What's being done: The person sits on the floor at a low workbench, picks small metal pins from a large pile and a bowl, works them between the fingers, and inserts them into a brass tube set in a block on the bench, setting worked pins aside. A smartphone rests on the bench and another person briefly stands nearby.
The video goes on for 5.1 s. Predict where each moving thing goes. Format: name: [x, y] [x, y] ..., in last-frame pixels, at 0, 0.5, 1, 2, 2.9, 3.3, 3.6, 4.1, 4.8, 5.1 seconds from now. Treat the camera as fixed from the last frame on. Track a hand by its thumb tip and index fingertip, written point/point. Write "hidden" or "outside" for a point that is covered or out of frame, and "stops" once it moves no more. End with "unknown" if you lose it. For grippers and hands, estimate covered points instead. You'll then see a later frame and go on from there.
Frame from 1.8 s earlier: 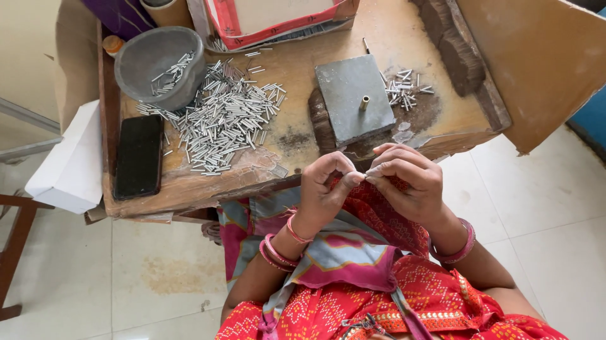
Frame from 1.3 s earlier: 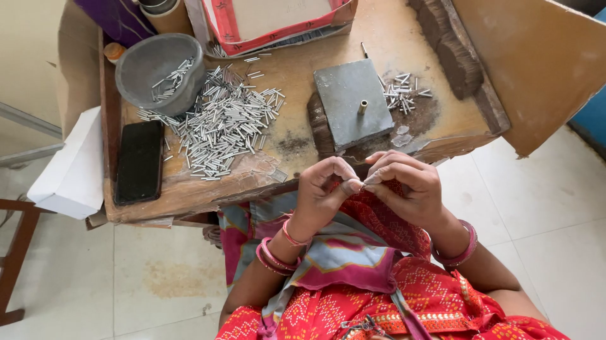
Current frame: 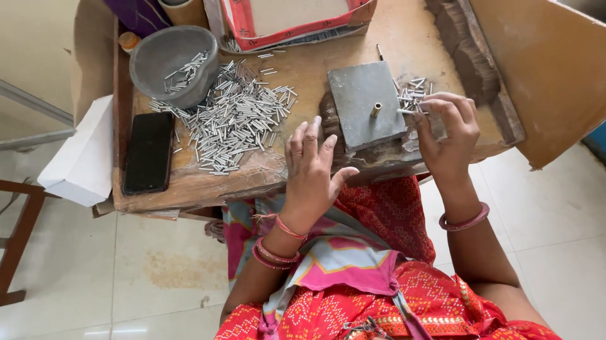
small translucent wrapping sheet: hidden hidden hidden [355, 159] [362, 159] [364, 159] [358, 160] [363, 162] [379, 169] [381, 170]
left hand: [355, 167]/[332, 133] [326, 156]/[318, 120] [325, 143]/[326, 129] [347, 158]/[346, 155] [270, 143]/[266, 136] [277, 144]/[274, 139] [340, 163]/[345, 157] [355, 174]/[357, 166] [365, 179]/[359, 175] [368, 179]/[362, 175]
right hand: [414, 114]/[417, 109] [340, 138]/[338, 130] [336, 140]/[335, 132] [357, 171]/[353, 168] [362, 164]/[365, 160] [363, 164]/[367, 159] [362, 165]/[363, 163] [372, 165]/[366, 164] [385, 175]/[385, 174] [385, 177]/[386, 173]

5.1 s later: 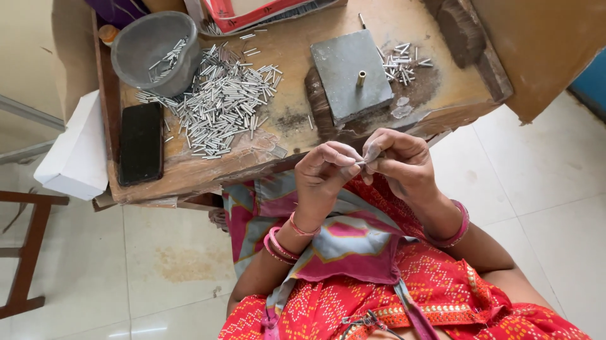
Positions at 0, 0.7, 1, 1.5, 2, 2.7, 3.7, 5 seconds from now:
small silver metal pin: [361, 163] [361, 163] [360, 166] [361, 167] [357, 169] [373, 82] hidden hidden
left hand: [356, 167]/[349, 164] [354, 166]/[346, 164] [352, 167]/[348, 168] [353, 170]/[347, 168] [354, 172]/[345, 170] [310, 132]/[310, 126] [319, 123]/[317, 117] [293, 135]/[305, 120]
right hand: [374, 163]/[374, 160] [371, 170]/[367, 154] [370, 168]/[369, 158] [367, 167]/[373, 161] [363, 171]/[368, 164] [381, 85]/[387, 79] [328, 124]/[327, 116] [356, 149]/[358, 142]

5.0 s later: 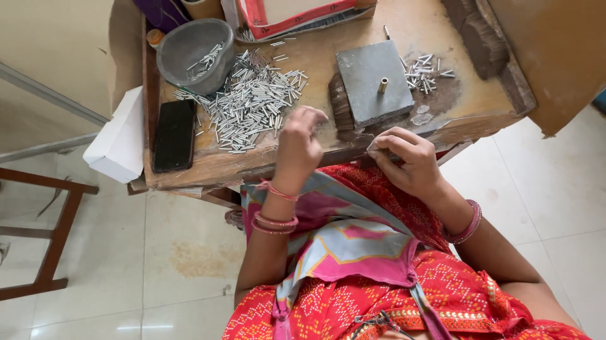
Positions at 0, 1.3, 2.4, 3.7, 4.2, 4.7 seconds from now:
small silver metal pin: hidden hidden [379, 161] [429, 171] hidden hidden
small translucent wrapping sheet: [372, 146] [370, 146] [385, 156] hidden hidden hidden
left hand: [313, 137]/[326, 123] [362, 158]/[364, 152] [373, 167]/[364, 164] [383, 171]/[379, 178] unknown
right hand: [373, 152]/[376, 145] [375, 152]/[369, 150] [389, 162]/[389, 154] [429, 179]/[431, 177] [445, 197]/[439, 183] [438, 184]/[435, 178]

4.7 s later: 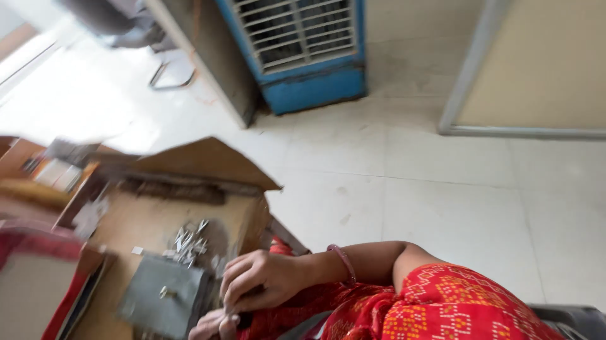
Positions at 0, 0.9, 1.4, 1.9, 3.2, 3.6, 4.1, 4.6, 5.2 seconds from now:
small translucent wrapping sheet: hidden hidden hidden hidden [194, 333] [191, 339] [198, 306] [198, 313] [197, 321]
right hand: [234, 309]/[229, 306] [162, 273]/[151, 271] outside [171, 336]/[163, 332] [212, 321]/[209, 319] outside/[194, 338] [203, 311]/[200, 308] [205, 307]/[197, 301] [205, 308]/[205, 312]

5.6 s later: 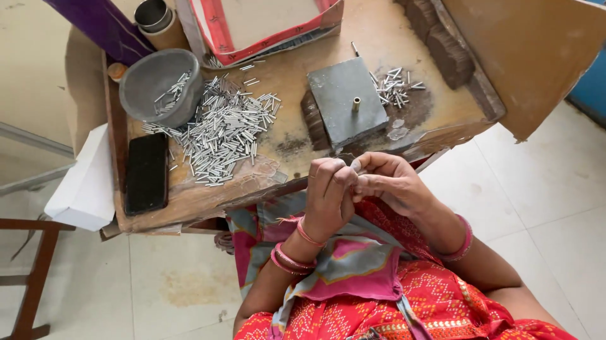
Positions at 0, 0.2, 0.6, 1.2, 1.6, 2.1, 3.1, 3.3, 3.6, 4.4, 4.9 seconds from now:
small silver metal pin: hidden hidden [356, 179] [360, 176] [363, 181] [367, 185] [367, 179] [361, 164] [362, 127] hidden hidden
small translucent wrapping sheet: [356, 166] [358, 169] [366, 172] [364, 174] [366, 176] hidden hidden hidden hidden hidden hidden
left hand: [349, 179]/[350, 170] [348, 182]/[350, 174] [353, 183]/[345, 181] [357, 184]/[349, 182] [359, 184]/[351, 181] [359, 187]/[357, 194] [364, 181]/[357, 184] [357, 167]/[352, 174] [340, 133]/[335, 136] [295, 91]/[298, 80] [288, 101]/[293, 98]
right hand: [367, 171]/[360, 168] [365, 182]/[355, 175] [372, 179]/[371, 176] [369, 178]/[368, 174] [372, 182]/[372, 174] [376, 185]/[380, 175] [378, 184]/[380, 176] [367, 177]/[368, 164] [375, 127]/[379, 125] [315, 150]/[311, 137] [311, 133]/[307, 123]

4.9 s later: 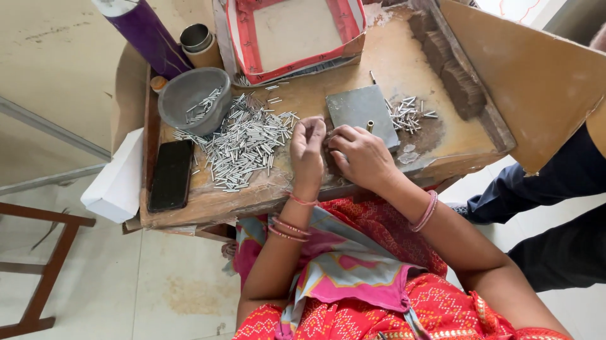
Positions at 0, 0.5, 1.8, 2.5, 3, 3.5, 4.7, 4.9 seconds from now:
left hand: [315, 124]/[319, 121] [326, 157]/[324, 147] [319, 151]/[315, 146] [318, 150]/[315, 146] [317, 150]/[315, 148] [311, 150]/[309, 148] [320, 152]/[317, 150] [319, 151]/[317, 149]
right hand: [334, 154]/[331, 145] [333, 155]/[332, 147] [390, 179]/[389, 177] [388, 178]/[390, 176] [388, 177]/[389, 175] [380, 179]/[379, 176] [388, 178]/[390, 177] [386, 178]/[389, 177]

